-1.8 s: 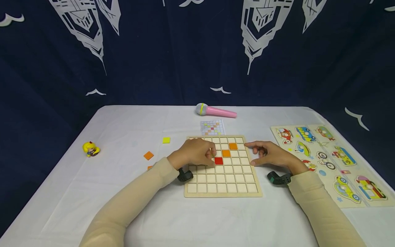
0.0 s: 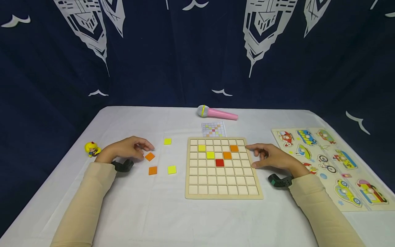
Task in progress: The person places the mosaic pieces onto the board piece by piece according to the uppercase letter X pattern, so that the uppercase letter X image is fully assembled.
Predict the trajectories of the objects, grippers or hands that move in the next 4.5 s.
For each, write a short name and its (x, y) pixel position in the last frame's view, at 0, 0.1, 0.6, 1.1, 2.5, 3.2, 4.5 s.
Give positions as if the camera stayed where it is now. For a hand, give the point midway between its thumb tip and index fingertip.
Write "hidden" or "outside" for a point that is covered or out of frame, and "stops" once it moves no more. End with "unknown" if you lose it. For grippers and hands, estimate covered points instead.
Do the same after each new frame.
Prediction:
orange square tile: (150, 156) (150, 156) (150, 157) (151, 154) (191, 160) (205, 170) (212, 171)
left hand: (153, 154) (152, 156) (152, 158) (153, 155) (191, 161) (206, 170) (210, 167)

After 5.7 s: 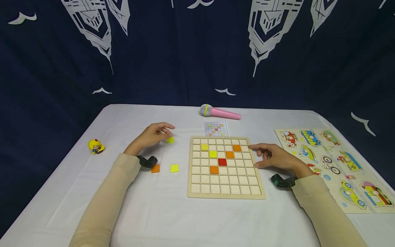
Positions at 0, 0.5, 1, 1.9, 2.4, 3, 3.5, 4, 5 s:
yellow square tile: (170, 140) (171, 140) (171, 139) (175, 139) (185, 141) (203, 153) (218, 160) (228, 168) (233, 170)
left hand: (177, 132) (173, 138) (173, 141) (177, 141) (187, 142) (205, 154) (220, 162) (231, 168) (234, 170)

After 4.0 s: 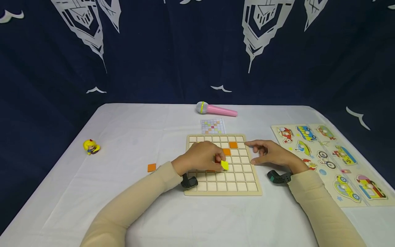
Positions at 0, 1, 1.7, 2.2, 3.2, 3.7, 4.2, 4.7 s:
orange square tile: (152, 167) (152, 167) (152, 167) (152, 167) (152, 167) (157, 160) (168, 151) (182, 159)
left hand: (227, 166) (230, 168) (201, 158) (179, 153) (155, 167) (158, 163) (170, 153) (182, 160)

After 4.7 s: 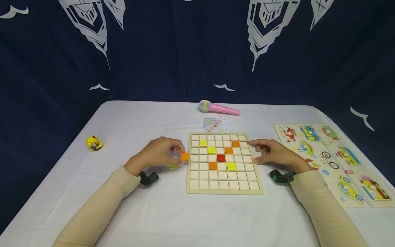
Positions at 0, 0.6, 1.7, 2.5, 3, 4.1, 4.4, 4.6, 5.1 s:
orange square tile: (185, 157) (198, 171) (204, 175) stops
yellow square tile: (173, 166) (173, 166) (173, 166) (173, 166) (173, 166) (182, 150) (188, 150) (194, 150) (211, 155)
left hand: (185, 158) (198, 173) (204, 176) (183, 160) (176, 163) (182, 151) (188, 151) (194, 152) (213, 157)

